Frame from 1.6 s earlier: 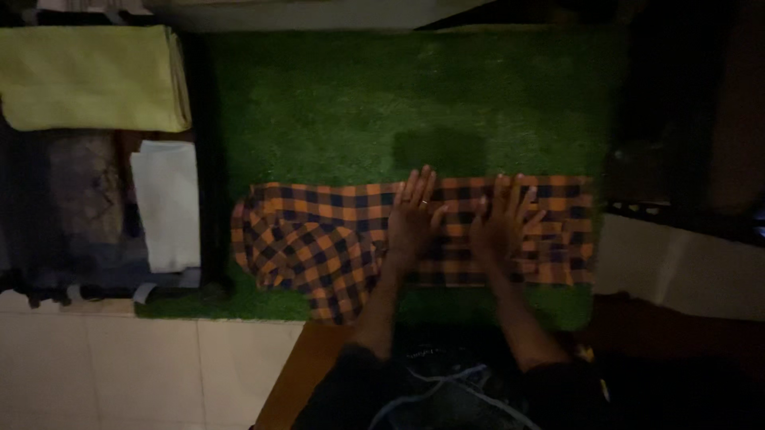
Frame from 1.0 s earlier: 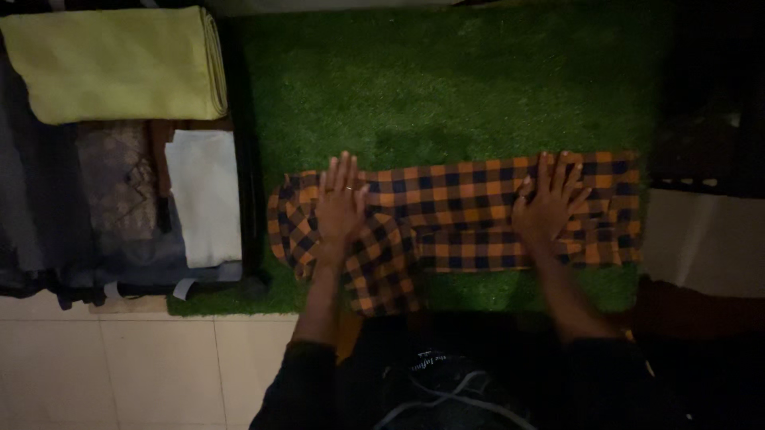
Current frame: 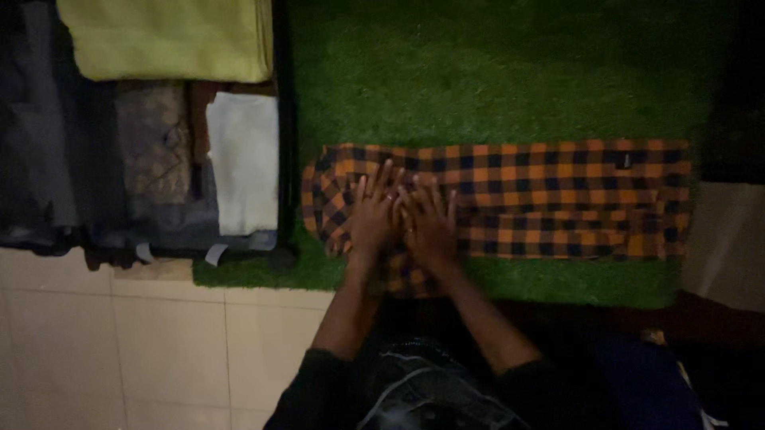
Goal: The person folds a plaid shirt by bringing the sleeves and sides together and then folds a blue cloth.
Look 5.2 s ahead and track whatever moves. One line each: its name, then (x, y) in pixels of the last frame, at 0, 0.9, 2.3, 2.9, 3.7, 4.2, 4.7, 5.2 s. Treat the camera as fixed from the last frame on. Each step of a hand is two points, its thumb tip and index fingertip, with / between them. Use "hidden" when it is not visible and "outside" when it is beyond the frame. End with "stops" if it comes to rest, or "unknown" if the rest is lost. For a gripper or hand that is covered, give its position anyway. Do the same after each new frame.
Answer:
orange and navy plaid shirt: (490, 201) (484, 216) (476, 228) (479, 216) (496, 222) (501, 221) (512, 238) (501, 247)
left hand: (398, 195)/(398, 167) (359, 245)/(350, 239) (382, 281)/(375, 273) (394, 285)/(394, 272) (407, 276)/(407, 261) (416, 283)/(412, 267) (454, 287)/(457, 291) (442, 270)/(457, 265)
right hand: (406, 213)/(403, 186) (381, 261)/(380, 233) (395, 281)/(390, 265) (373, 269)/(369, 239) (418, 304)/(463, 263) (459, 283)/(471, 249) (474, 327)/(489, 272) (470, 324)/(481, 290)

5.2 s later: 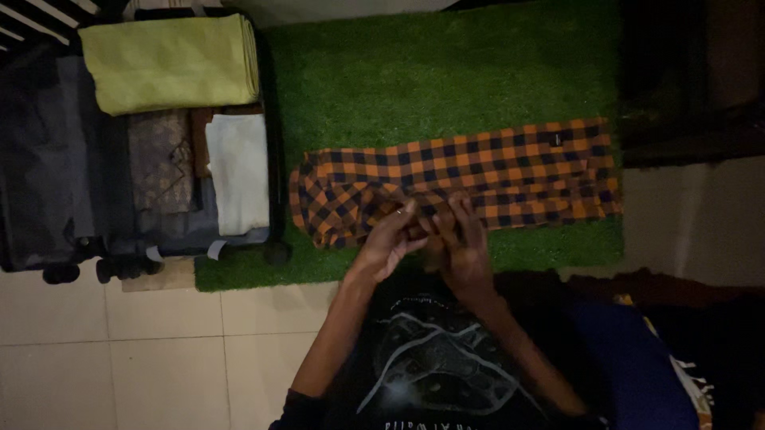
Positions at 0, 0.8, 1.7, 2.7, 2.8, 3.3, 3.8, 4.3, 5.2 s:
orange and navy plaid shirt: (454, 183) (433, 198) (432, 196) (425, 202) (425, 203) (427, 203) (428, 206) (432, 201) (427, 195)
left hand: (407, 207)/(421, 208) (369, 186)/(365, 195) (337, 202)/(328, 194) (313, 188)/(309, 186) (309, 188)/(305, 186) (306, 187)/(303, 182) (376, 200)/(377, 178) (353, 195)/(355, 171) (378, 200)/(370, 175)
right hand: (434, 255)/(436, 215) (487, 175)/(503, 191) (537, 168)/(546, 167) (557, 164)/(563, 162) (557, 162)/(565, 158) (560, 159)/(588, 139) (403, 219)/(404, 191) (389, 236)/(381, 214) (388, 225)/(382, 206)

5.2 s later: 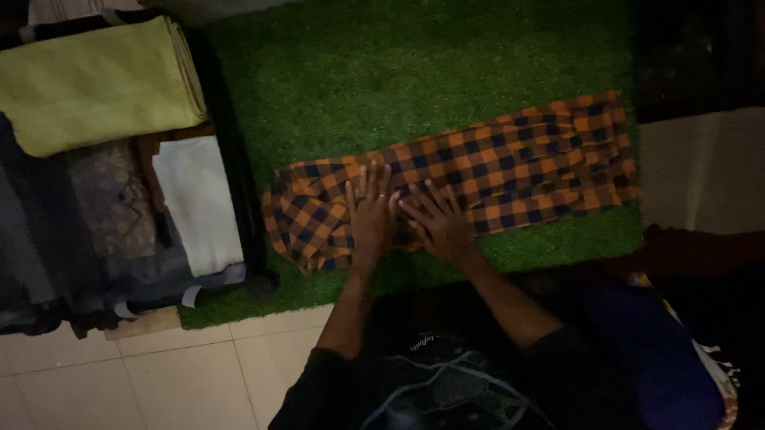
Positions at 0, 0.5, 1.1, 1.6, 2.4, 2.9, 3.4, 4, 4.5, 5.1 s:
orange and navy plaid shirt: (452, 184) (447, 176) (440, 174) (440, 176) (443, 176) (432, 170) (431, 182) (397, 222) (387, 242) (426, 238)
left hand: (396, 194)/(385, 166) (385, 184)/(371, 158) (384, 176)/(373, 152) (382, 177)/(372, 154) (405, 162)/(393, 146) (482, 167)/(481, 139) (409, 183)/(398, 157) (327, 222)/(310, 204) (373, 207)/(362, 190) (509, 179)/(491, 162)
right hand: (412, 221)/(403, 200) (390, 181)/(388, 152) (456, 146)/(461, 115) (511, 129)/(516, 99) (568, 132)/(579, 100) (574, 129)/(586, 96) (568, 140)/(580, 108) (534, 192)/(562, 163) (535, 251)/(560, 242) (542, 262)/(549, 250)

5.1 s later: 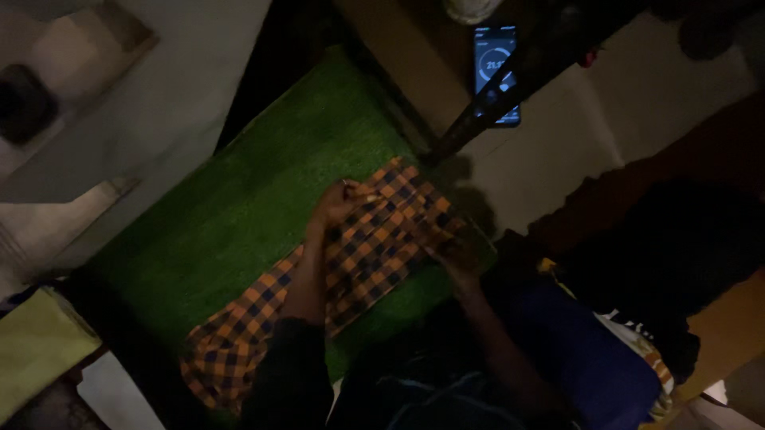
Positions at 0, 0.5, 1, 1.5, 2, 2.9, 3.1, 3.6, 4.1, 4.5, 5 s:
orange and navy plaid shirt: (332, 275) (350, 265) (339, 216) (312, 183) (274, 201) (272, 209) (273, 207) (281, 209) (278, 210) (271, 194) (286, 187)
left hand: (374, 197)/(360, 188) (403, 186)/(400, 161) (389, 123)/(393, 114) (366, 86)/(369, 72) (314, 114)/(325, 107) (293, 152)/(309, 145) (306, 162)/(317, 145) (314, 163)/(320, 155) (313, 161)/(316, 155) (346, 137)/(360, 117) (352, 121)/(364, 100)
right hand: (436, 251)/(440, 238) (454, 235)/(446, 226) (437, 177)/(436, 167) (410, 144)/(430, 143) (372, 187)/(381, 180) (335, 211)/(337, 184) (338, 180)/(343, 164) (334, 180)/(328, 154) (324, 189)/(328, 173) (345, 152)/(359, 130) (354, 146)/(366, 124)

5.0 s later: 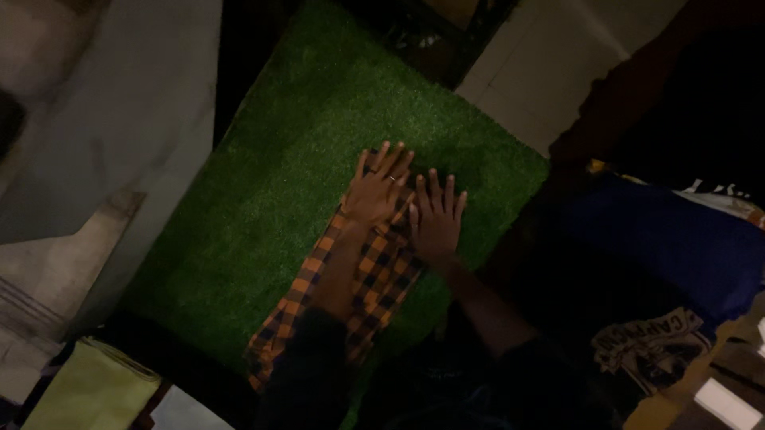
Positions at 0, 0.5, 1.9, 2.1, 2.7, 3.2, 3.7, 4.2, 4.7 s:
orange and navy plaid shirt: (359, 270) (360, 274) (365, 342) (367, 343) (365, 347) (364, 353) (374, 350) (373, 344) (358, 355)
left hand: (404, 181)/(411, 154) (389, 174)/(392, 151) (349, 285)/(355, 276) (339, 286)/(354, 280) (362, 293)/(351, 281) (414, 291)/(418, 265) (401, 276)/(407, 253) (380, 267)/(382, 241) (379, 298)/(354, 282)
right hand: (413, 204)/(420, 177) (416, 206)/(422, 179) (428, 325)/(428, 312) (424, 333)/(418, 320) (405, 347)/(409, 331) (406, 314)/(416, 286) (407, 310)/(419, 279) (409, 309)/(418, 279) (410, 300)/(423, 271)

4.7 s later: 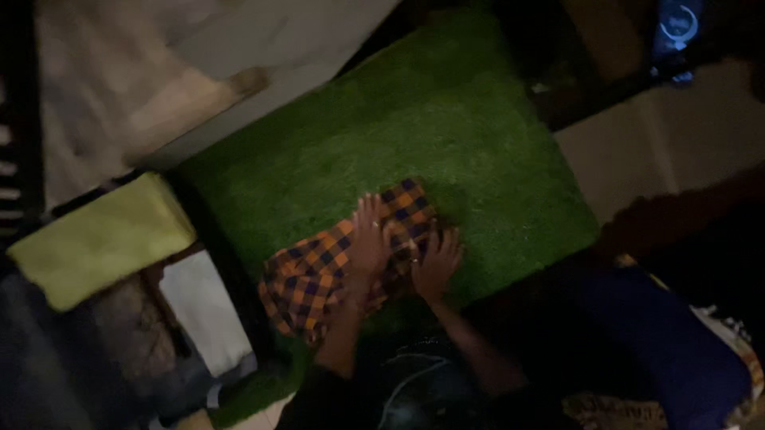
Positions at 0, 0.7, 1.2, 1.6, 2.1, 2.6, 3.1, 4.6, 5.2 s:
orange and navy plaid shirt: (345, 258) (359, 258) (364, 252) (369, 241) (377, 241) (354, 257) (350, 263) (330, 262) (332, 258)
left hand: (389, 221)/(376, 196) (403, 249)/(384, 229) (438, 261)/(407, 245) (478, 257)/(441, 237) (473, 260)/(440, 235) (407, 273)/(399, 257) (378, 283)/(367, 264) (387, 286)/(364, 282) (391, 289)/(384, 290)
right hand: (412, 239)/(436, 220) (419, 220)/(447, 200) (428, 224)/(433, 205) (440, 218)/(446, 198) (450, 214)/(454, 194) (405, 226)/(412, 207) (354, 236)/(354, 201) (337, 221)/(363, 204) (339, 215)/(363, 203)

